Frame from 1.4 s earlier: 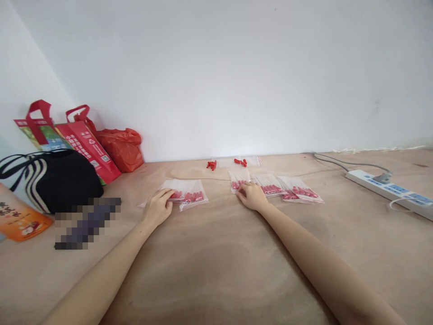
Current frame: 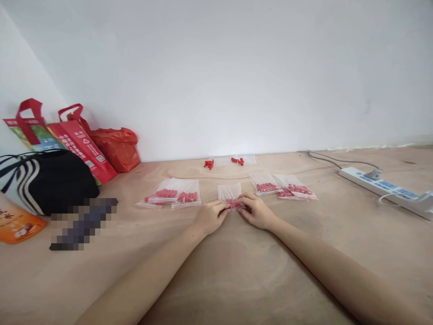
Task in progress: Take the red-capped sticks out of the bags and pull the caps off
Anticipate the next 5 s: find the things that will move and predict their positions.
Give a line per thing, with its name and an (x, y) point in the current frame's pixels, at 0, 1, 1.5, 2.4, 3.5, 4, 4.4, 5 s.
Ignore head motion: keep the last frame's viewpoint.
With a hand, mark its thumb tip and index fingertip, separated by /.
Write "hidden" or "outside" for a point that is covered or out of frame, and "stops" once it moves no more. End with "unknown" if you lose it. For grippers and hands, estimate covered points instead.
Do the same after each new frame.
clear zip bag: (231, 196) (230, 198) (231, 198) (231, 198) (234, 201) (233, 208) (230, 212) (227, 213)
left hand: (230, 210)/(232, 208) (228, 212)/(231, 215) (231, 213)/(234, 216) (230, 212)/(233, 214) (234, 213)/(234, 217) (227, 211)/(230, 195) (228, 222)/(228, 209) (227, 221)/(226, 210)
right hand: (240, 209)/(233, 205) (237, 213)/(234, 212) (235, 216)/(235, 216) (237, 210)/(238, 213) (239, 203)/(239, 208) (251, 205)/(248, 210) (243, 211)/(245, 212) (238, 221)/(240, 214)

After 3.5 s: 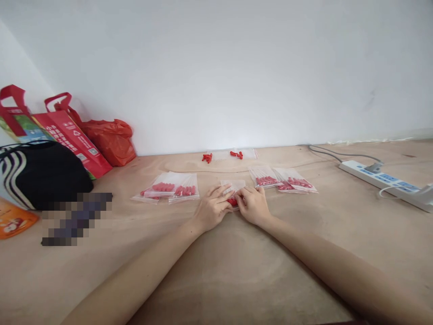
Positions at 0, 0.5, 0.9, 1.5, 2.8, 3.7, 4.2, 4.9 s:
clear zip bag: (231, 195) (231, 201) (228, 206) (224, 207) (219, 205) (220, 205) stops
bunch of red-capped sticks: hidden hidden hidden (228, 206) (261, 175) (243, 186) stops
left hand: (232, 207)/(231, 211) (225, 205)/(228, 188) (226, 216)/(225, 203) (225, 215)/(223, 204) (214, 215)/(212, 203) (214, 215)/(215, 204) (215, 216)/(216, 203) (215, 216)/(219, 201)
right hand: (237, 197)/(237, 202) (249, 199)/(246, 203) (241, 204)/(243, 206) (235, 215)/(237, 208) (262, 178)/(264, 176) (243, 195)/(247, 191) (243, 192)/(247, 195) (233, 207)/(233, 205)

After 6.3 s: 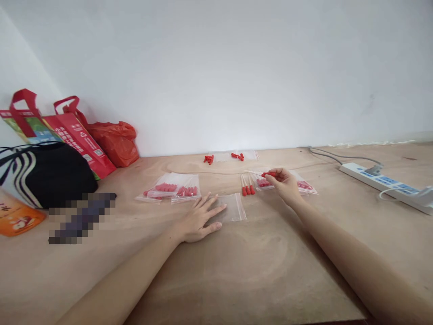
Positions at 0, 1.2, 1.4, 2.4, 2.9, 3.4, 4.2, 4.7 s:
clear zip bag: (227, 209) (220, 211) (219, 207) (250, 171) (297, 174) stops
clear zip bag: (264, 180) (264, 180) (264, 180) (264, 180) (264, 180) (267, 176) (281, 173) (221, 207)
pair of red-capped sticks: (263, 174) (254, 185) stops
left hand: (220, 226)/(227, 207) (209, 207)/(207, 194) (207, 203)/(208, 195) (216, 205)/(218, 195) (216, 209)/(219, 198) (217, 210)/(219, 202) (217, 211)/(219, 203) (216, 212)/(218, 194)
right hand: (266, 176)/(269, 174) (254, 185)/(254, 186) (263, 181)/(263, 183) (265, 176)/(268, 171) (305, 180)/(321, 176) (274, 188)/(270, 188) (284, 168)/(286, 171) (238, 209)/(239, 210)

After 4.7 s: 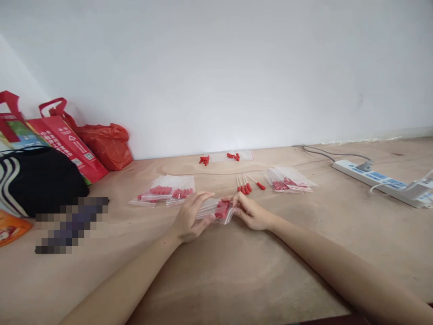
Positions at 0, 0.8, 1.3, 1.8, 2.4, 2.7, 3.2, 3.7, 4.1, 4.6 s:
left hand: (212, 214)/(214, 196) (223, 216)/(221, 201) (224, 206)/(234, 207) (225, 206)/(233, 209) (225, 207)/(229, 211) (228, 211)/(227, 212) (228, 213)/(223, 217) (217, 208)/(223, 199) (213, 221)/(215, 203) (213, 222)/(217, 203)
right hand: (234, 210)/(235, 211) (233, 212)/(235, 216) (232, 215)/(233, 213) (233, 209)/(235, 215) (235, 213)/(229, 214) (234, 211)/(236, 219) (233, 211)/(235, 218) (235, 211)/(228, 212) (229, 224)/(223, 206) (225, 227)/(225, 212)

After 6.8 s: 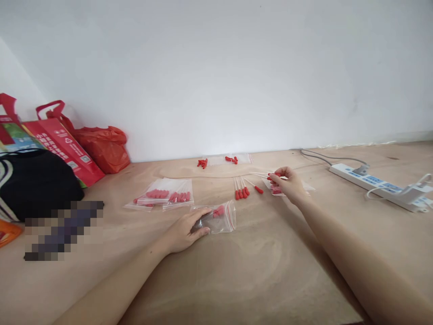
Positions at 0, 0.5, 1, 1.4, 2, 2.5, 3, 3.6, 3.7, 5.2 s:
bunch of red-capped sticks: (269, 176) (262, 183) (260, 183) stops
pair of red-capped sticks: (214, 214) (214, 214) (214, 214) (214, 214) (214, 214) (214, 214) (214, 214) (217, 217) (219, 218) (262, 182)
right hand: (270, 174)/(276, 175) (261, 184)/(265, 184) (257, 185)/(257, 185) (256, 190)/(254, 189) (266, 187)/(260, 184) (268, 192)/(261, 184) (261, 193)/(255, 189) (225, 221)/(224, 213) (224, 221)/(227, 214) (262, 185)/(259, 182)

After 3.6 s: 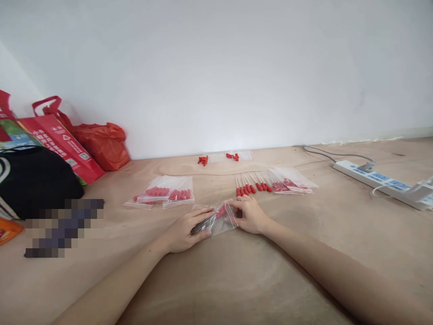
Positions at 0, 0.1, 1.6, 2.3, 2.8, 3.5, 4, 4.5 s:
clear zip bag: (216, 219) (217, 219) hidden (217, 216) (218, 217) (222, 227) (282, 176) (283, 173)
pair of red-capped sticks: (217, 215) (219, 216) (264, 180) (267, 184) stops
right hand: (226, 219)/(225, 211) (225, 220)/(228, 212) (264, 182)/(260, 179) (248, 197)/(244, 192) (232, 221)/(226, 220) (231, 224)/(234, 211) (292, 169)/(299, 167) (279, 179)/(282, 179)

